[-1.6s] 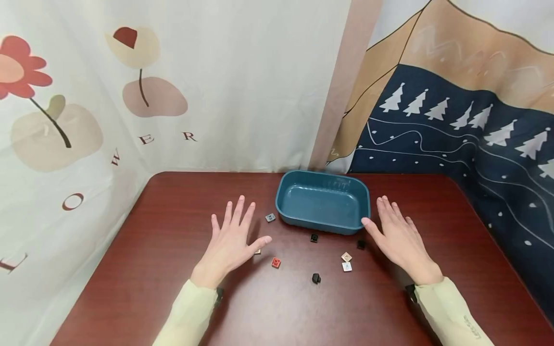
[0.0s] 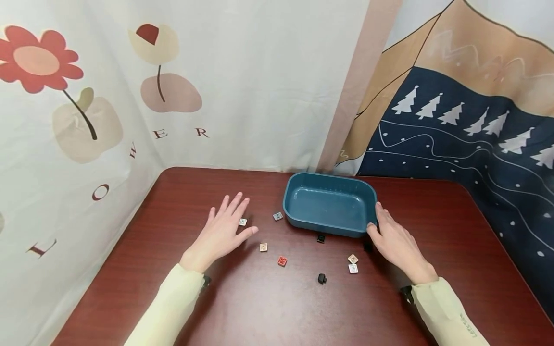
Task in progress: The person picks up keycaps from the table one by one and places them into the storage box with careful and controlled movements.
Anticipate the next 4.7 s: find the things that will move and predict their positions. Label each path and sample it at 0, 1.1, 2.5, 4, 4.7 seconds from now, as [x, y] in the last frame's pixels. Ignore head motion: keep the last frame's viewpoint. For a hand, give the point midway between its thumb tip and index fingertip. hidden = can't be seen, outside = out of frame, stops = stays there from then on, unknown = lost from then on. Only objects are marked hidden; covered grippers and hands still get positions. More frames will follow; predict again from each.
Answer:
gray keycap: [278, 216] [278, 215] [303, 205] [308, 212] [308, 212]
left hand: [244, 213] [270, 217] [295, 207] [302, 203] [246, 205]

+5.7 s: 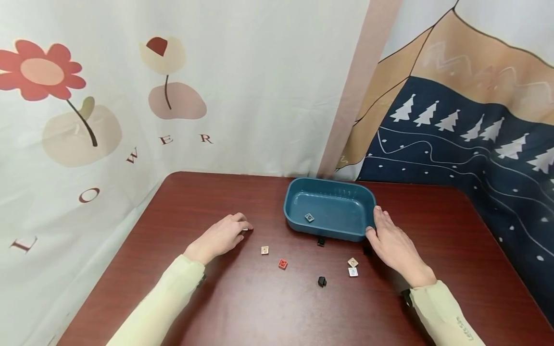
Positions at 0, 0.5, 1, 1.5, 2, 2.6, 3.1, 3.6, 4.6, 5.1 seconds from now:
white keycap: [245, 230] [244, 233] hidden hidden hidden hidden [307, 215] [305, 215] stops
left hand: [238, 233] [237, 235] [245, 233] [269, 222] [289, 219] [304, 219] [303, 215] [303, 215] [279, 214] [264, 227]

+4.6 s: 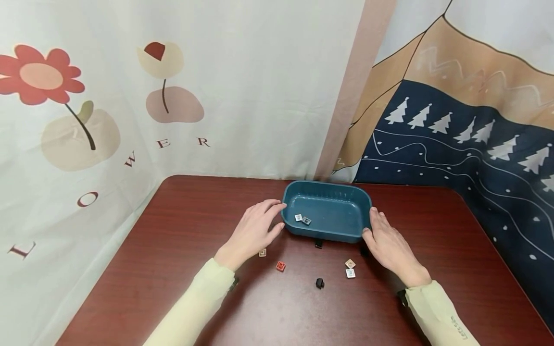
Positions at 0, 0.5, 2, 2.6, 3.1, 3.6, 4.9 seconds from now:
left hand: [277, 216] [261, 229] [260, 255] [256, 260] [258, 256] [274, 239] [305, 218]

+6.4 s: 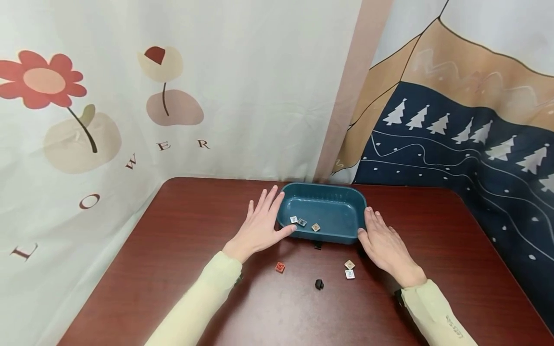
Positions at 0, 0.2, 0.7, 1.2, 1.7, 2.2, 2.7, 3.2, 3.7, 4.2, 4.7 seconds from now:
black keycap: [319, 284] [319, 284] [319, 284] [319, 284] hidden hidden hidden [338, 227] [331, 213] [325, 216] hidden
right hand: [357, 220] [353, 219] [355, 217] [333, 245] [304, 282] [313, 295] [317, 270] [326, 227] [319, 212] [315, 215] [314, 215]

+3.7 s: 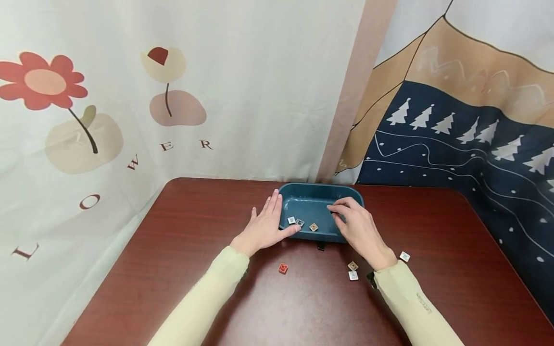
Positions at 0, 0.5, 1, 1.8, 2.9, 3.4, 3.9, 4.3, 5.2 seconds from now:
black keycap: [334, 213] [328, 217] hidden hidden [324, 223] stops
right hand: [322, 213] [317, 216] [317, 216] [302, 236] [268, 287] [274, 288] [285, 289] [290, 283] [325, 239]

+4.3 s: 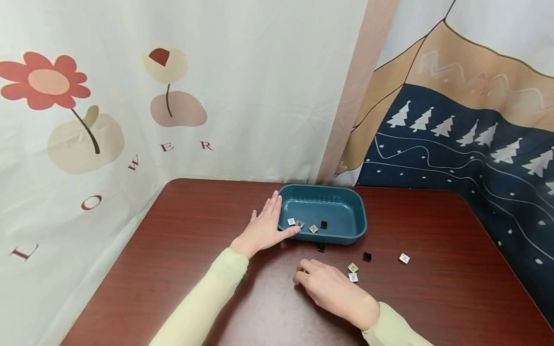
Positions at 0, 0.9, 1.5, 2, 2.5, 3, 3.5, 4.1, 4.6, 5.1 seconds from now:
right hand: [290, 285] [326, 240] [328, 226] [324, 221] [326, 215] [345, 211] [364, 216] [383, 232] [385, 252] [389, 260]

